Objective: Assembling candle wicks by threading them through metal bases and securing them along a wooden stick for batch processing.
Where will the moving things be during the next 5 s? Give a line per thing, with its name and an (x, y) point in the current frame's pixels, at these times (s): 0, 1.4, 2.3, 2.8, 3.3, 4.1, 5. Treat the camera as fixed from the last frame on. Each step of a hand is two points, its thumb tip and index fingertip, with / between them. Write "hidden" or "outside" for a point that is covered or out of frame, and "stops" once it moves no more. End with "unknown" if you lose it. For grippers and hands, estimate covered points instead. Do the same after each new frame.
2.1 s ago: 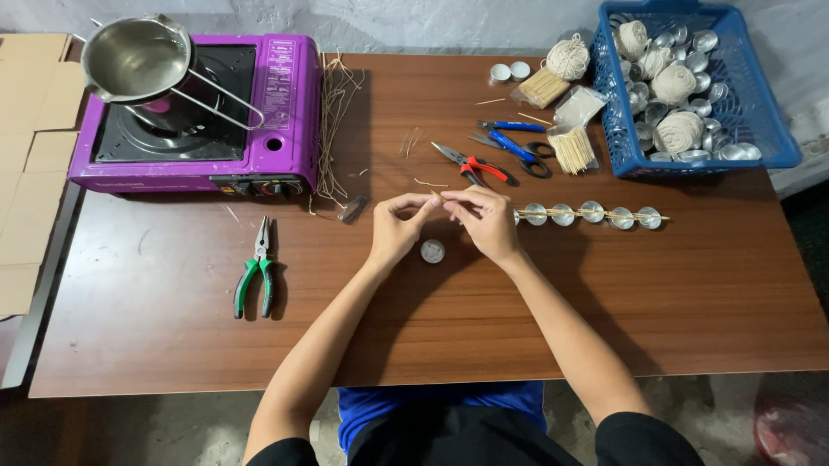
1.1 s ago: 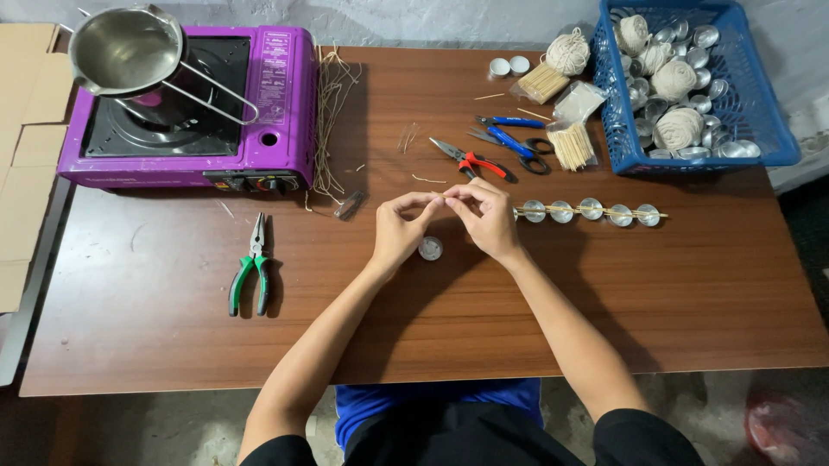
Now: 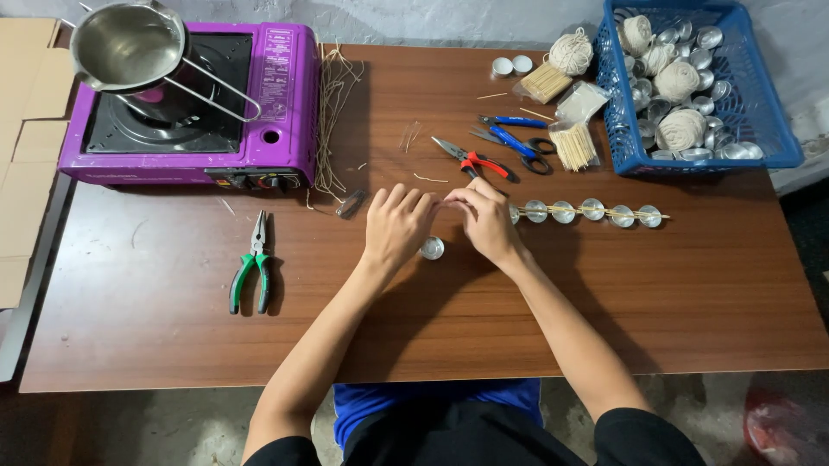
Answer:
left hand: (433, 203)/(432, 202) (422, 203)/(416, 204) (437, 203)/(425, 204) (433, 202)/(424, 202) (440, 203)/(435, 206) (442, 200)/(434, 192) (435, 194)/(428, 177)

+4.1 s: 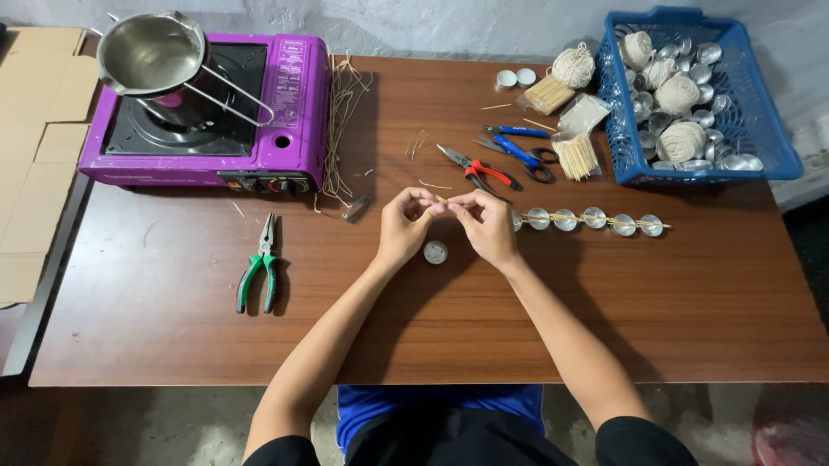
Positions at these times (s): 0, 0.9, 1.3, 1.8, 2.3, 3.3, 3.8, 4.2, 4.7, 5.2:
short wooden sticks (toothpick pair): (440, 199) (441, 195) (438, 198) (439, 202) (437, 196) (415, 192) (414, 179) (426, 183) stops
red-handled needle-nose pliers: (473, 167) (473, 167) (473, 167) (473, 167) (473, 167) (473, 153) (460, 211) (456, 214) stops
left hand: (447, 205)/(439, 198) (440, 199)/(433, 183) (443, 202)/(434, 190) (445, 207)/(433, 192) (437, 200)/(433, 187) (406, 181)/(401, 163) (422, 190)/(417, 177) (426, 194)/(416, 177) (423, 188)/(418, 178) (421, 186)/(421, 182)
right hand: (449, 205)/(447, 202) (451, 200)/(447, 195) (448, 202)/(442, 198) (447, 203)/(442, 200) (440, 205)/(435, 199) (480, 162)/(492, 169) (472, 223)/(476, 232) (465, 230)/(466, 227) (457, 226)/(464, 232) (446, 220)/(456, 233)

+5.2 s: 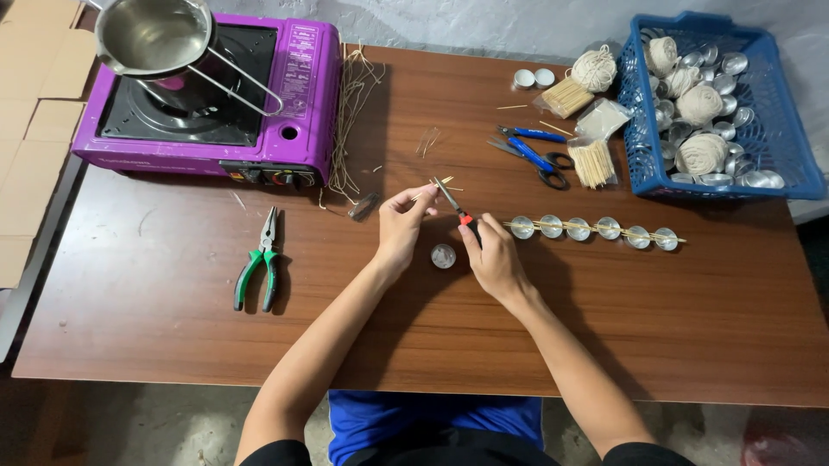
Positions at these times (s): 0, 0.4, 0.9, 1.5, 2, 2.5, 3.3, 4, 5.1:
left hand: (435, 188)/(435, 183) (438, 188)/(439, 182) (439, 188)/(439, 182) (436, 188)/(434, 181) (437, 190)/(431, 178) (438, 188)/(427, 172) stops

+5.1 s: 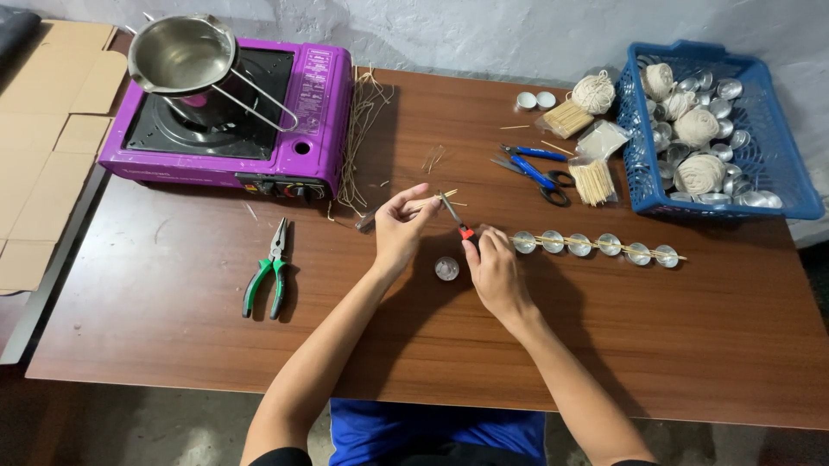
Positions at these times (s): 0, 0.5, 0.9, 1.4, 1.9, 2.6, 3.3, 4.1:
short wooden sticks (toothpick pair): (444, 195) (446, 195) (445, 195) (441, 194) (426, 184) (434, 213) stops
red-handled needle-nose pliers: (466, 233) (467, 234) (466, 234) (456, 235) (480, 187) (478, 181) (497, 178) (497, 178)
black-handled scissors: (543, 181) (543, 181) (543, 181) (543, 181) (543, 181) (543, 181) (545, 183) (496, 201)
left hand: (441, 202)/(428, 183) (441, 202)/(427, 183) (442, 202)/(428, 183) (441, 198)/(435, 187) (419, 190)/(420, 185) (427, 219)/(422, 217) (447, 195)/(443, 187) (462, 170)/(462, 170)
right hand: (463, 243)/(477, 247) (463, 242)/(478, 247) (463, 245)/(477, 253) (463, 242)/(476, 256) (496, 198)/(516, 210) (488, 194)/(499, 187) (555, 200)/(556, 175) (489, 221)/(484, 219)

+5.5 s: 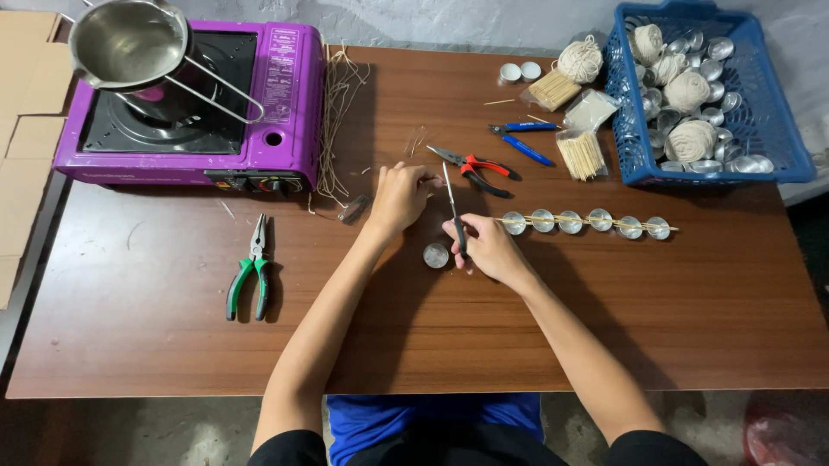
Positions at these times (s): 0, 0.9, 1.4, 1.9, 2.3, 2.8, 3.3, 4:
short wooden sticks (toothpick pair): (421, 202) (421, 202) (421, 202) (421, 202) (421, 202) (421, 202) (416, 211) (442, 219)
black-handled scissors: (456, 217) (521, 152) (501, 155) (519, 170) stops
thin wire piece: (435, 179) (409, 153) (416, 155) (413, 156) (414, 158) (400, 166) (405, 168) (429, 202)
left hand: (436, 184)/(435, 183) (399, 166)/(396, 154) (409, 163)/(399, 153) (402, 165)/(397, 159) (405, 167)/(402, 159) (401, 168)/(394, 165) (404, 178)/(401, 167) (430, 212)/(425, 201)
right hand: (447, 230)/(446, 235) (540, 165)/(532, 150) (509, 162)/(510, 147) (424, 164)/(426, 161) (422, 163)/(425, 159) (421, 150)/(420, 143) (428, 211)/(429, 201) (447, 224)/(447, 217)

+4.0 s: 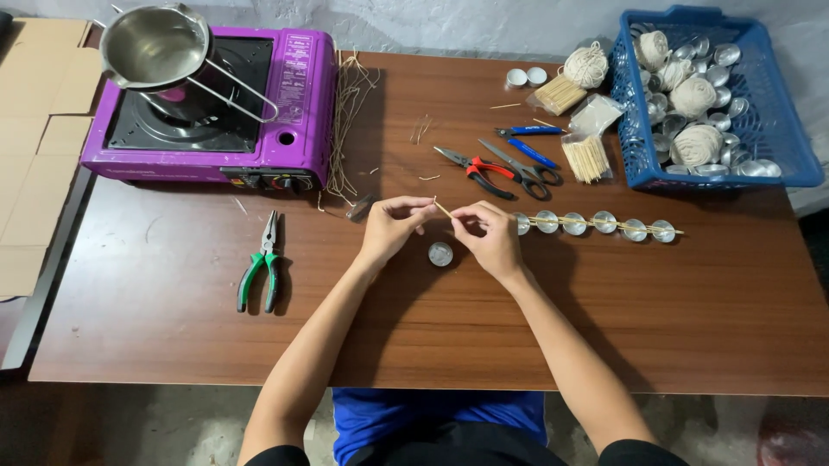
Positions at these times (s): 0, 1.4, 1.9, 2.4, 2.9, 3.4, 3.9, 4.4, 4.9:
thin wire piece: (434, 199) (440, 220) (441, 218) (435, 219) (439, 224) (441, 228) (442, 223) (442, 216) (447, 216)
left hand: (435, 210)/(431, 199) (440, 225)/(442, 212) (443, 226)/(441, 216) (441, 220)/(441, 209) (439, 221)/(438, 214) (440, 218)/(439, 213) stops

